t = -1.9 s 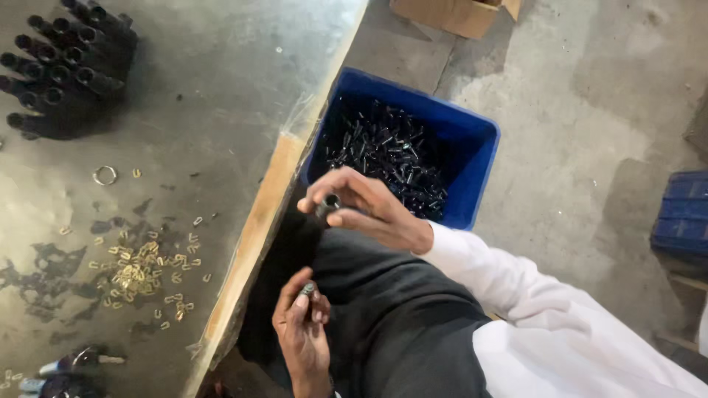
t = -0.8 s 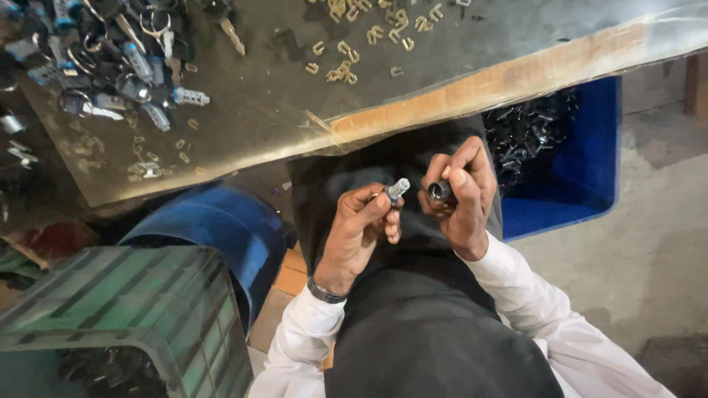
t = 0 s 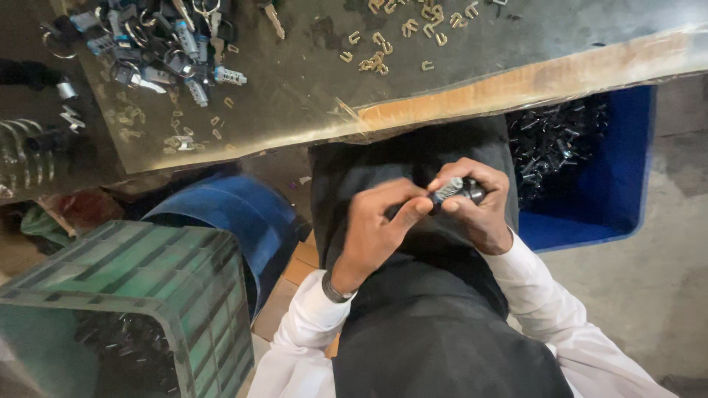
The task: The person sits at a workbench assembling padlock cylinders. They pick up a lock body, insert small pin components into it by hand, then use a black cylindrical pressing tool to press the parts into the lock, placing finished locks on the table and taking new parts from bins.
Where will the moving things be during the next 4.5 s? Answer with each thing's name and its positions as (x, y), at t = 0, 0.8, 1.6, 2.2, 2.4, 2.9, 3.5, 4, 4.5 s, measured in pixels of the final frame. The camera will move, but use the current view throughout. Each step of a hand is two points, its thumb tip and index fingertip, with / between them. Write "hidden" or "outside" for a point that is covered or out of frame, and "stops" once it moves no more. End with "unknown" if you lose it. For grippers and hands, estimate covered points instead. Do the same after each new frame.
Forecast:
silver and blue lock cylinder with key: (445, 191) (437, 176) (411, 188) (409, 182) (412, 180) (414, 182) (386, 186) (422, 190) (446, 189)
black tubular lock housing: (473, 190) (465, 180) (444, 190) (444, 186) (450, 183) (447, 181) (447, 181) (447, 185) (457, 186)
left hand: (421, 197)/(420, 199) (375, 150)/(372, 141) (391, 182)/(386, 174) (397, 189)/(383, 151) (396, 193)/(391, 172) (401, 199)/(405, 193) (379, 195)/(396, 194) (414, 196)/(407, 191) (435, 202)/(437, 196)
right hand: (443, 201)/(438, 186) (436, 190)/(440, 178) (409, 202)/(416, 190) (412, 198)/(413, 180) (413, 191)/(413, 178) (415, 190)/(414, 180) (464, 159)/(456, 160) (456, 164)/(457, 166) (453, 164)/(457, 179)

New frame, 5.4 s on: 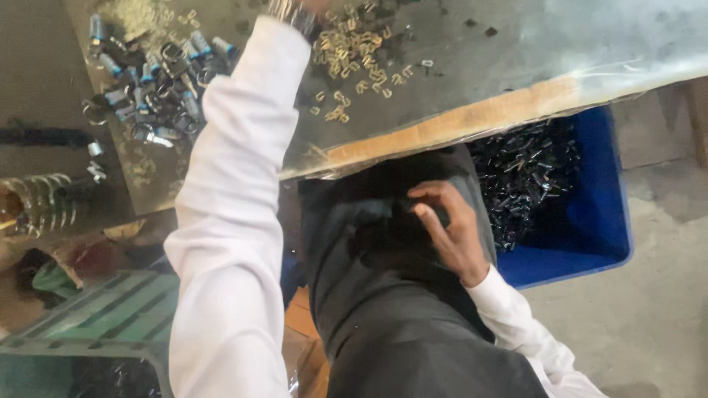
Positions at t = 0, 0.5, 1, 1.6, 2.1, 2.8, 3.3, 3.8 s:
silver and blue lock cylinder with key: (223, 48) (223, 48) (223, 48) (251, 45) (282, 66) (416, 203) (411, 190) (402, 194)
right hand: (420, 204)/(418, 192) (423, 191)/(421, 181) (409, 195)/(407, 186) (378, 213)/(374, 196) (370, 206)/(359, 195) (397, 205)/(388, 210) (407, 200)/(390, 186) (403, 199)/(397, 190)

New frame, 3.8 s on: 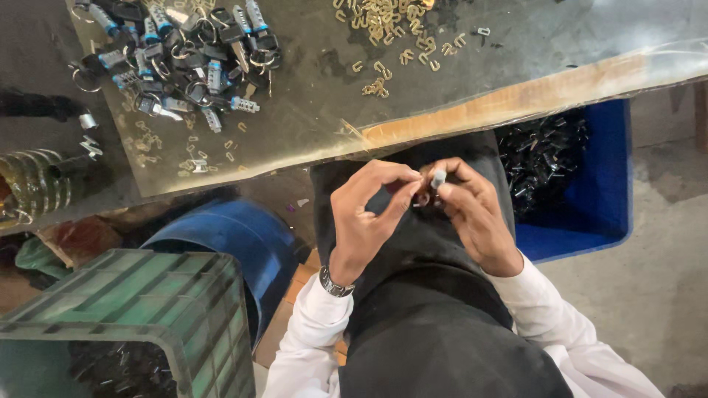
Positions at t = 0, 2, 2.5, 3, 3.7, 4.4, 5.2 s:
silver and blue lock cylinder with key: (437, 180) (409, 179) (422, 208) (439, 207) hidden hidden hidden
black tubular lock housing: hidden (569, 2) (465, 194) (463, 202) hidden hidden hidden
left hand: (414, 183)/(410, 175) (393, 185)/(422, 169) (416, 217)/(424, 214) (427, 213)/(422, 206) (312, 113)/(309, 94) (313, 115)/(307, 100) (324, 66)/(321, 53)
right hand: (441, 187)/(432, 177) (597, 17)/(602, 17) (486, 173)/(481, 176) (471, 179)/(470, 188) (578, 160)/(585, 149) (394, 191)/(388, 180) (359, 156)/(353, 143)

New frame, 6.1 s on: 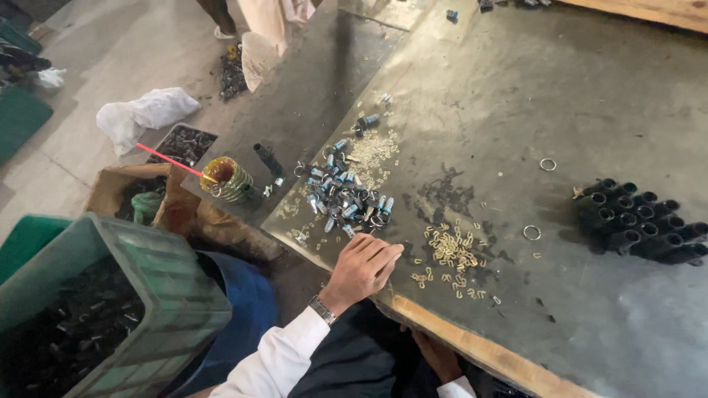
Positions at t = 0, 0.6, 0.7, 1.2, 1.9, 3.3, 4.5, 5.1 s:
left hand: (398, 255)/(400, 247) (400, 258)/(406, 248) (401, 260)/(407, 249) (407, 265)/(414, 256) (403, 262)/(406, 255) (401, 267)/(403, 260) (395, 259)/(396, 253) (390, 262)/(391, 257)
right hand: (398, 305)/(393, 303) (406, 307)/(408, 306) (408, 306)/(409, 316) (402, 304)/(402, 315) (378, 292)/(380, 305) (385, 312)/(392, 292) unknown

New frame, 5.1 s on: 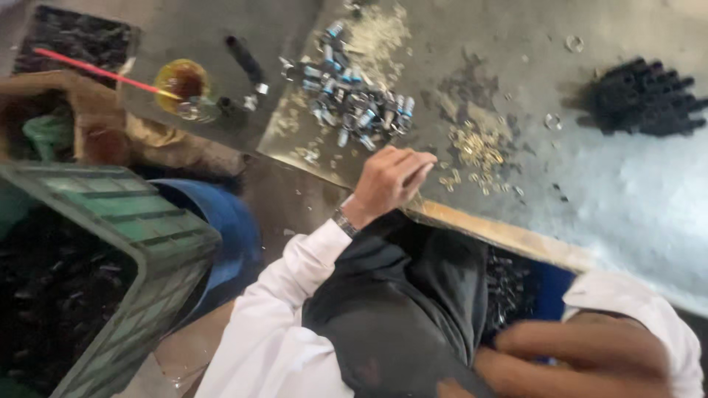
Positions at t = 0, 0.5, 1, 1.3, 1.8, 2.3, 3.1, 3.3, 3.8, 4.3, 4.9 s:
silver and blue lock cylinder with key: outside outside outside (471, 172) (448, 275) (417, 262) (404, 268) (407, 265) (400, 265) (408, 265) (419, 265)
left hand: (427, 167)/(430, 161) (432, 129)/(435, 126) outside (472, 176)/(480, 148) (433, 207)/(426, 168) (416, 206)/(401, 155) (398, 217)/(390, 175) (394, 214)/(386, 175) (380, 209)/(378, 195) (400, 250)/(402, 246) (414, 255)/(417, 250)
right hand: (452, 362)/(457, 368) outside/(400, 371) (439, 262)/(421, 249) (461, 244)/(493, 206) (448, 282)/(437, 275) (416, 264)/(414, 249) (400, 275)/(400, 259) (402, 271)/(404, 256) (397, 273)/(395, 260) (408, 274)/(406, 265) (423, 273)/(423, 269)

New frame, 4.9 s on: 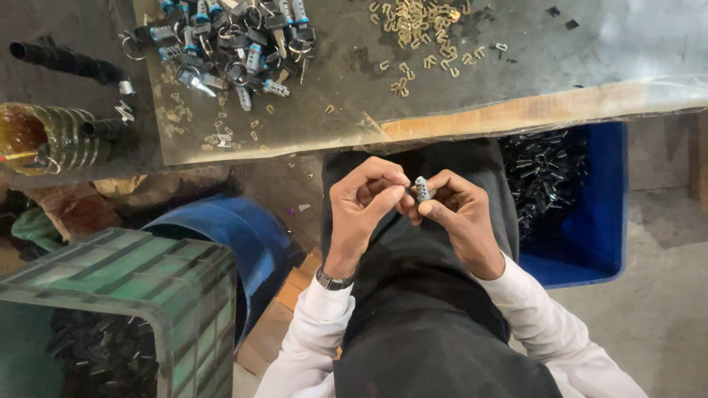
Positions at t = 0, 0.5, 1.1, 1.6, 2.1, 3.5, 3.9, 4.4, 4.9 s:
silver and blue lock cylinder with key: (421, 190) (423, 195) (424, 214) (408, 209) (397, 181) (449, 216) (489, 223) hidden hidden
black tubular lock housing: hidden hidden hidden hidden hidden (476, 213) (494, 221) hidden hidden
silver and blue lock cylinder with key: (300, 11) (300, 11) (300, 11) (300, 11) (300, 11) (300, 11) (300, 11) (300, 11) (314, 29)
left hand: (399, 188)/(399, 181) (409, 193)/(404, 187) (424, 218)/(426, 200) (414, 213)/(416, 204) (383, 185)/(405, 166) (438, 220)/(434, 214) (474, 237)/(488, 214) (335, 140)/(336, 131) (320, 64)/(317, 50)
right hand: (421, 203)/(421, 197) (424, 208)/(425, 200) (438, 229)/(443, 208) outside unknown

